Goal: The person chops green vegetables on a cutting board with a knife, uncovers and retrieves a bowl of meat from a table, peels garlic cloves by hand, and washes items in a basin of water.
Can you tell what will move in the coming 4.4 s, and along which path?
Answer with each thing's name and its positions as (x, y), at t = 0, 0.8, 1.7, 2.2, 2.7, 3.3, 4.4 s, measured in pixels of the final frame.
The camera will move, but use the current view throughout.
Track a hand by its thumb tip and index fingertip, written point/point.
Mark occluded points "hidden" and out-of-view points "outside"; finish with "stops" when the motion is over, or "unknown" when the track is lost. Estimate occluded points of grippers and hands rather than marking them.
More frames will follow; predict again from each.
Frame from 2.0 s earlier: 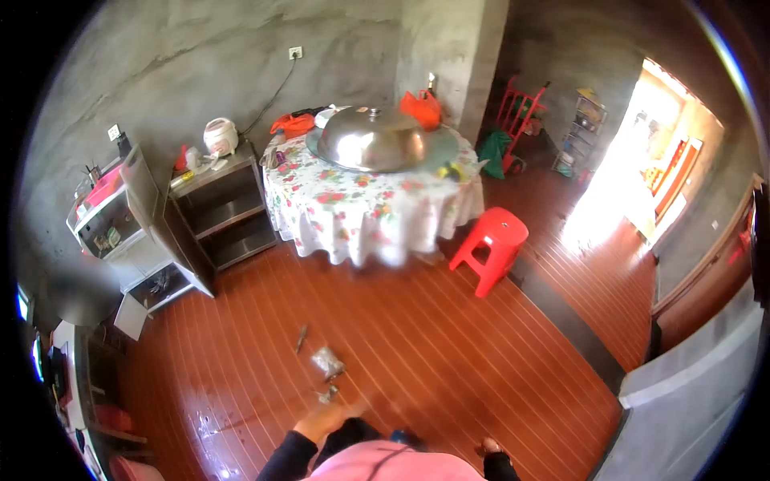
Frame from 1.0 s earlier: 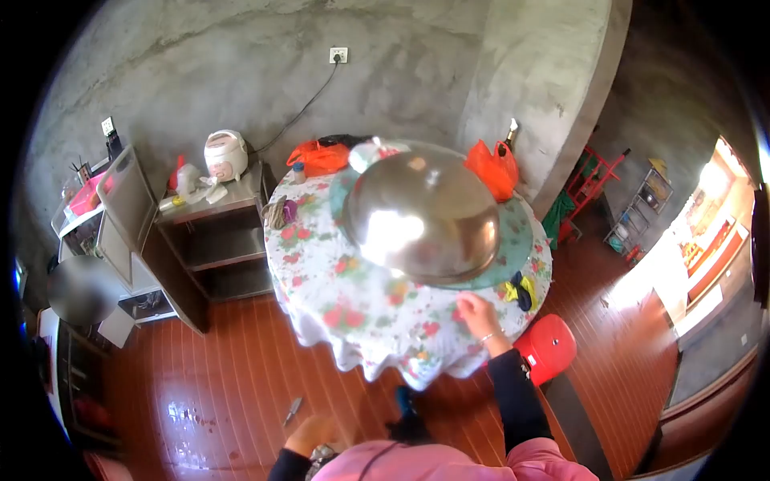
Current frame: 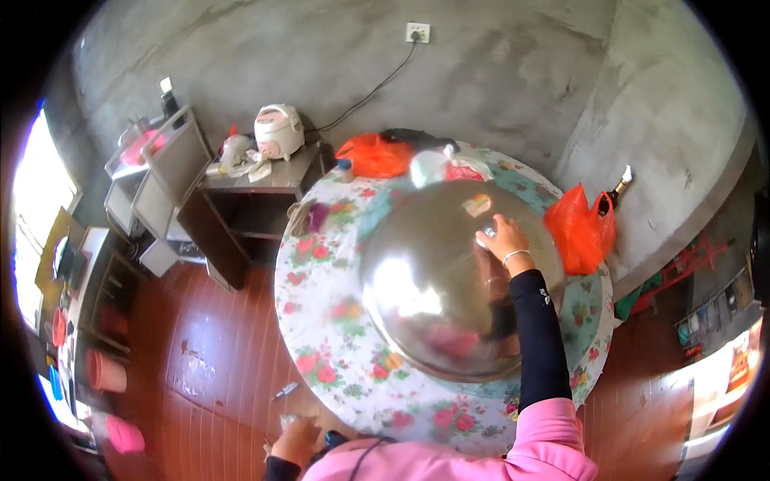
steel dome food cover: (460, 277) (631, 243) (543, 274) (476, 283) (434, 301) (310, 413) hidden
white bowl of meat: hidden (400, 238) (404, 234) (362, 254) (240, 338) (152, 472) hidden
left hand: (316, 438)/(317, 428) (374, 371)/(379, 362) (403, 255)/(402, 253) (355, 276)/(356, 269) (255, 352)/(257, 343) (189, 470)/(184, 460) unknown
right hand: (481, 235)/(498, 218) (664, 256)/(667, 250) (634, 256)/(641, 249) (554, 246)/(566, 232) (483, 246)/(496, 230) (236, 434)/(236, 427) outside

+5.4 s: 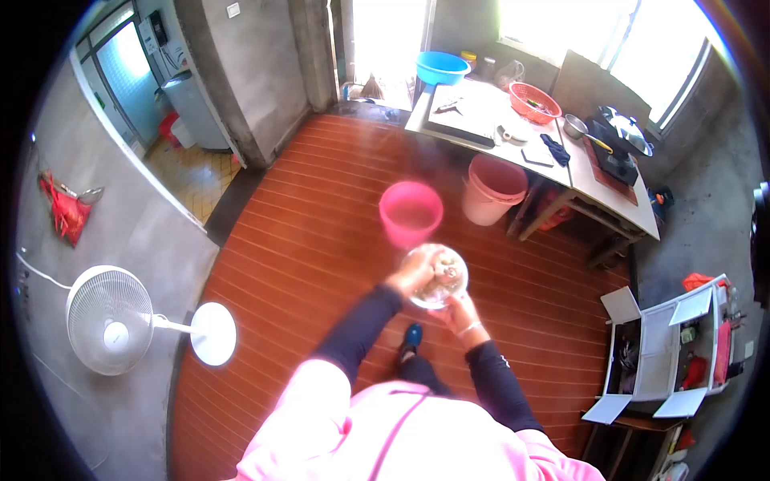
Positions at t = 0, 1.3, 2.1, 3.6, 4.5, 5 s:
white bowl of meat: (436, 275) (437, 122) (442, 114) (420, 110) (436, 103) (440, 110)
left hand: (440, 267)/(443, 249) (443, 129)/(448, 110) (447, 120)/(438, 109) (422, 108)/(413, 101) (447, 102)/(447, 97) (439, 104)/(442, 104)
right hand: (447, 295)/(445, 278) (442, 129)/(444, 127) (443, 118)/(454, 115) (426, 111)/(427, 107) (445, 112)/(446, 108) (449, 119)/(451, 115)

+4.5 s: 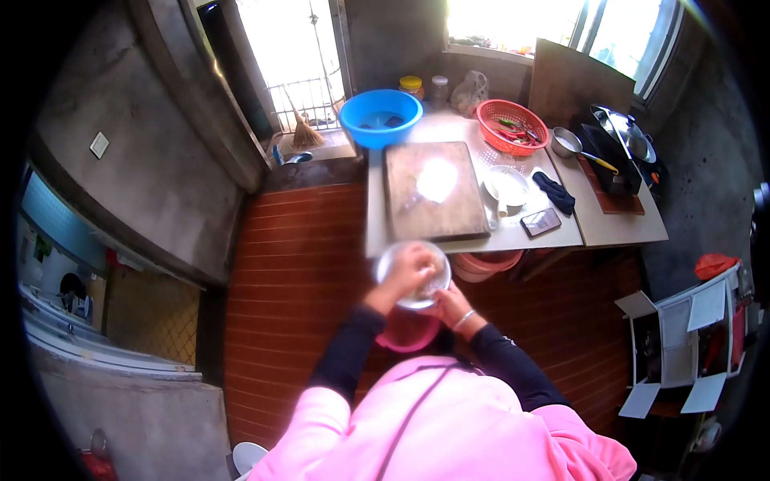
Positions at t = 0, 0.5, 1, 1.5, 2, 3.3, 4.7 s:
white bowl of meat: (414, 274) (424, 285) (439, 281) (529, 189) (546, 171) (534, 167) (534, 168)
left hand: (433, 270)/(429, 256) (420, 277)/(424, 272) (410, 276)/(412, 266) (386, 316)/(383, 307) (392, 347)/(385, 346) (429, 314)/(421, 314) (290, 414)/(286, 420)
right hand: (434, 291)/(431, 271) (443, 303)/(441, 281) (454, 303)/(456, 281) (533, 205)/(534, 198) (548, 179)/(548, 177) (541, 174)/(541, 171) (325, 244)/(324, 240)

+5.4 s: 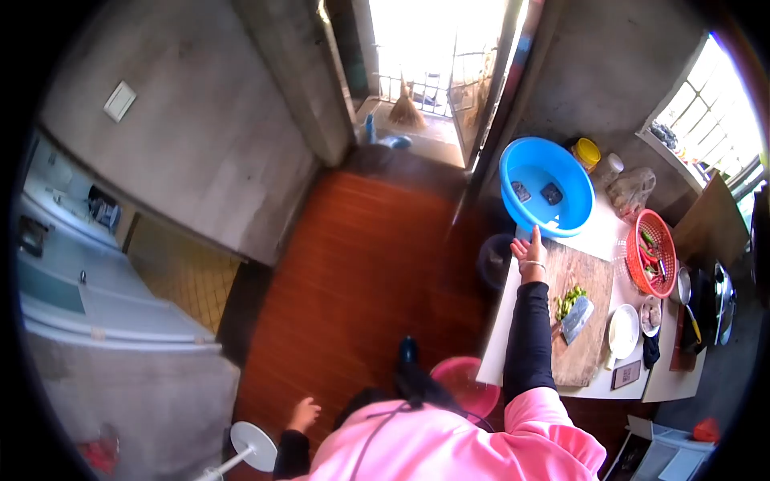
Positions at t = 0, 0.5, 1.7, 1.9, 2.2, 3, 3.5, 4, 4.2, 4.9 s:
blue plastic basin: (546, 186) (528, 183) (500, 244) (503, 245) (500, 233) (500, 233) hidden hidden hidden hidden
cleaver with wooden handle: (574, 321) (574, 321) (574, 321) (574, 321) (574, 321) (577, 319) (580, 324) (576, 301) stops
left hand: (315, 407)/(312, 398) (314, 336)/(314, 331) (337, 252)/(337, 255) (357, 232)/(357, 236) (362, 233)/(364, 235) (445, 195)/(446, 197) (532, 212)/(537, 215) (557, 237)/(572, 238) stops
right hand: (537, 226)/(531, 233) (526, 214)/(523, 213) (486, 265)/(486, 265) (496, 265)/(494, 265) (486, 252)/(484, 257) (569, 311)/(581, 311) (574, 314)/(583, 323) (573, 287)/(578, 297) (572, 285)/(577, 293) (578, 288)/(581, 297)

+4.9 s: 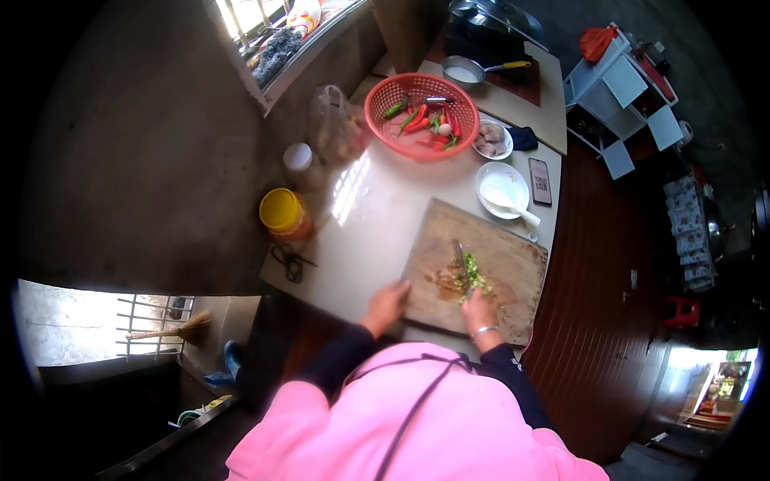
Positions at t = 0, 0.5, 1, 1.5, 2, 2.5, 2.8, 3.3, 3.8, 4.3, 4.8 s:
cleaver with wooden handle: (462, 267) (470, 268) (476, 266) (451, 273) (451, 279) (454, 266) (455, 268) (475, 266) (476, 259) (466, 266) (465, 273)
left hand: (403, 308)/(408, 282) (404, 309)/(409, 283) (447, 307)/(455, 295) (445, 295)/(449, 279) (433, 294)/(438, 279) (429, 291)/(435, 277) (427, 293)/(434, 280) (427, 294)/(434, 283) (394, 225)/(393, 210) (335, 119)/(318, 94) (329, 108)/(332, 109)
right hand: (467, 301)/(477, 295) (476, 303)/(487, 294) (484, 304)/(494, 294) (486, 299)/(489, 293) (473, 309)/(480, 300) (461, 300)/(472, 291) (461, 299)/(470, 294) (472, 298)/(483, 293) (476, 296)/(487, 287) (467, 297)/(476, 288) (463, 298)/(474, 286)

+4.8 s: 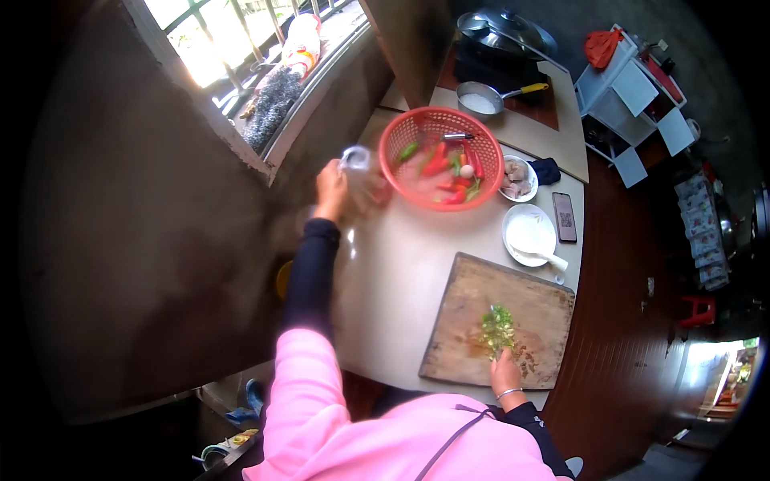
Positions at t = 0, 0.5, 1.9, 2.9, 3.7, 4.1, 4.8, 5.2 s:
clear plastic bag of garlic: (362, 184) (380, 280) (382, 306) (382, 306) (388, 308) (384, 309) (378, 323) (389, 323)
small jar with white lid: (317, 226) (317, 226) (355, 188) (327, 212) (310, 239) stops
left hand: (341, 166)/(345, 165) (352, 250)/(362, 250) (367, 202)/(343, 176) (333, 223)/(318, 206) (385, 308)/(369, 292) (359, 309)/(355, 302) (397, 318)/(408, 308) (383, 350)/(386, 339)
right hand: (495, 360)/(505, 348) (503, 359)/(513, 347) (498, 364)/(510, 353) (507, 358)/(516, 345) (502, 363)/(513, 351) (508, 357)/(519, 349) (396, 339)/(399, 318) (422, 370)/(419, 363)

